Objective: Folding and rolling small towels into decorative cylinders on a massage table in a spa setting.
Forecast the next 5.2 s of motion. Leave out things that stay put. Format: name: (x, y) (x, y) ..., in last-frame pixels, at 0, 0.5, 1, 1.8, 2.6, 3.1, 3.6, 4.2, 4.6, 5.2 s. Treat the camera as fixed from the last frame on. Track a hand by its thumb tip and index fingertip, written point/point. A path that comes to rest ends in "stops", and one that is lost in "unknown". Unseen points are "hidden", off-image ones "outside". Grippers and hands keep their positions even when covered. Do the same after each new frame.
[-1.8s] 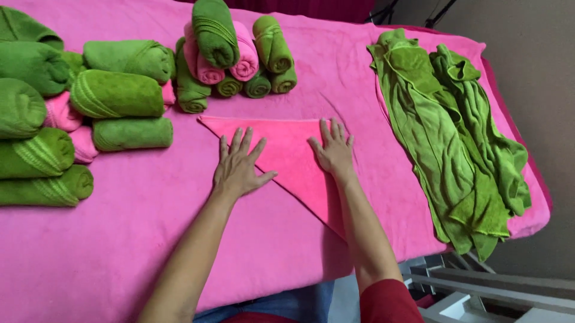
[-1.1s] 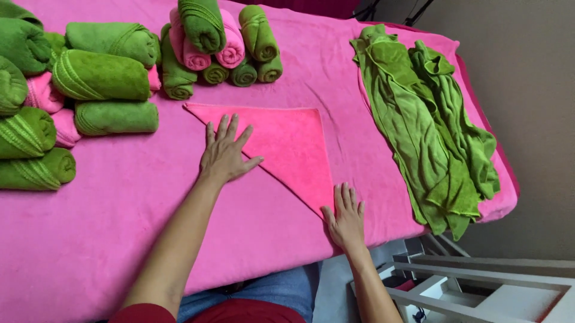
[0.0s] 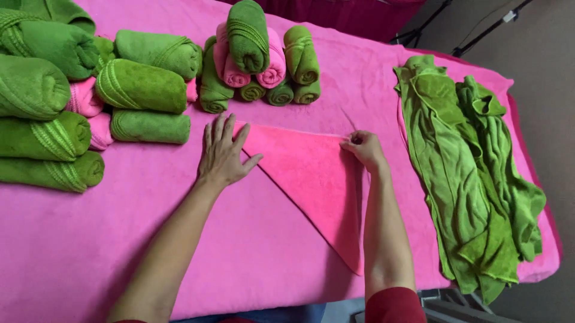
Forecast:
small pink towel: (310, 173) (308, 176) (297, 177) (306, 183) (312, 187) (307, 187) (304, 178) (318, 192) (321, 264) (263, 242)
left hand: (261, 155)/(247, 125) (262, 158)/(257, 144) (326, 158)/(313, 154) (304, 185)/(305, 154) (295, 187)/(313, 163) (305, 196)/(313, 163) (311, 215)/(318, 186) (308, 225)/(318, 185) (296, 259)/(313, 242) (262, 218)/(262, 195)
right hand: (340, 144)/(345, 140) (341, 148)/(342, 141) (320, 180)/(320, 174) (343, 194)/(338, 195) (288, 185)/(304, 160) (329, 225)/(351, 199) (347, 243)/(364, 231) (352, 246)/(349, 254) (360, 322)/(338, 306) (307, 179)/(299, 175)

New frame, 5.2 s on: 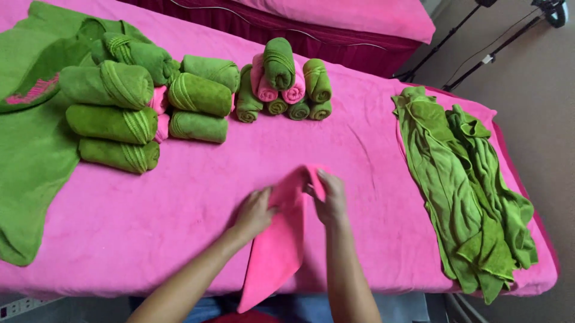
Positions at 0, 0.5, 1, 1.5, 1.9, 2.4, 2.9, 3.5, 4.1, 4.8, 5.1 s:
small pink towel: (280, 229) (281, 218) (283, 214) (283, 214) (283, 214) (283, 214) (285, 205) stops
left hand: (279, 210)/(279, 190) (278, 211)/(279, 191) (286, 220)/(283, 193) (276, 298)/(285, 259) (251, 299)/(265, 287) (233, 286)/(273, 274) (267, 250)/(263, 254) (265, 240)/(258, 236) (271, 239)/(264, 228) (261, 249)/(272, 223) (264, 252)/(273, 223)
right hand: (319, 174)/(312, 171) (297, 143)/(285, 144) (261, 150)/(269, 134) (274, 192)/(287, 170) (303, 204)/(305, 194) (313, 250)/(312, 243) (287, 273)/(295, 261) (287, 256)/(294, 262) (285, 251)/(298, 261) (259, 265)/(264, 240) (286, 280)/(294, 252)

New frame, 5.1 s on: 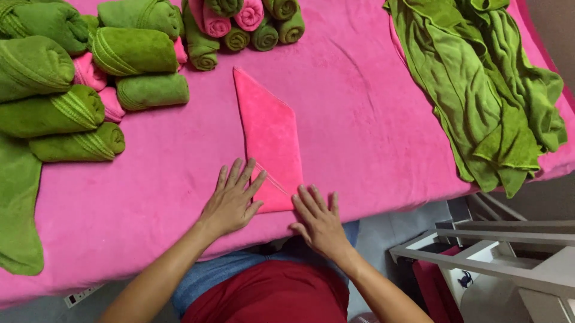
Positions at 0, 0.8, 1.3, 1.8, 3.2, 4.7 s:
small pink towel: (272, 151) (271, 147) (272, 148) (270, 145) (268, 136) (268, 134)
left hand: (262, 204)/(264, 174) (265, 206)/(260, 191) (264, 206)/(262, 183) (259, 195)/(265, 178) (263, 190)/(261, 170) (252, 165)/(251, 151)
right hand: (290, 225)/(292, 197) (268, 201)/(268, 195) (269, 199)/(261, 195) (284, 201)/(283, 192) (264, 186)/(262, 176) (265, 179)/(263, 173)

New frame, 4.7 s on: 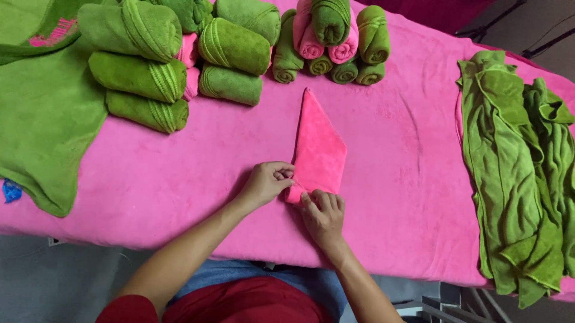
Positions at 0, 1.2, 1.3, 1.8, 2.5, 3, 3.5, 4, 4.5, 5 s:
small pink towel: (317, 160) (319, 153) (319, 150) (321, 144) (319, 137) (310, 140) (294, 210) (283, 207) (290, 201) (298, 204)
left hand: (291, 182)/(295, 169) (304, 174)/(310, 167) (305, 173)/(309, 164) (309, 161)/(305, 158) (315, 144)/(307, 136) (318, 160)/(303, 157) (296, 208)/(296, 187) (297, 216)/(299, 183) (299, 214)/(298, 179) (295, 214)/(305, 184)
right hand: (302, 202)/(302, 196) (306, 177)/(311, 176) (308, 167)/(315, 174) (311, 167)/(320, 162) (310, 164)/(323, 148) (315, 160)/(319, 140) (346, 217)/(344, 199) (320, 229)/(325, 220) (302, 252)/(305, 215) (309, 224)/(304, 220)

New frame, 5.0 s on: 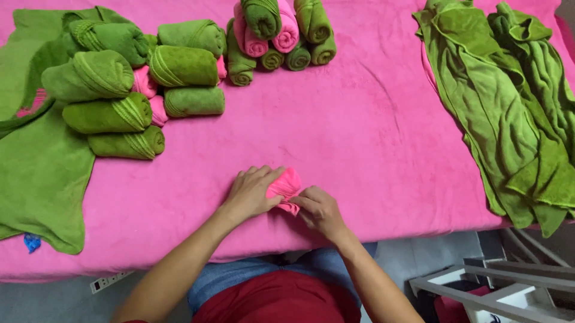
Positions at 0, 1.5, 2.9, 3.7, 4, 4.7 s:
left hand: (280, 198)/(283, 168) (282, 202)/(279, 199) (267, 211)/(278, 193) (282, 213)/(274, 199) (280, 206)/(268, 197) (272, 188)/(260, 190)
right hand: (297, 205)/(290, 201) (289, 199)/(290, 195) (269, 214)/(275, 204) (283, 191)/(283, 186) (279, 209)/(285, 192) (284, 194)/(287, 190)

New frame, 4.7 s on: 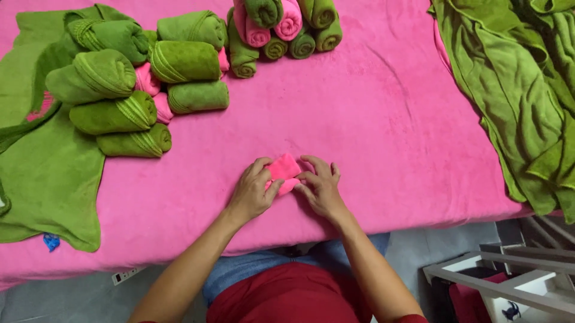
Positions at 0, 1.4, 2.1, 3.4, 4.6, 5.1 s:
small pink towel: (281, 174) (285, 171) (286, 167) (281, 166) (279, 176) (268, 172)
left hand: (282, 182)/(269, 184) (282, 191)/(251, 152) (286, 186)/(284, 156) (287, 195)/(274, 154) (278, 199)/(285, 156) (266, 180)/(263, 153)
right hand: (294, 186)/(296, 182) (292, 192)/(291, 154) (300, 147)/(297, 149) (277, 145)/(285, 140) (289, 153)/(286, 147) (307, 164)/(304, 150)

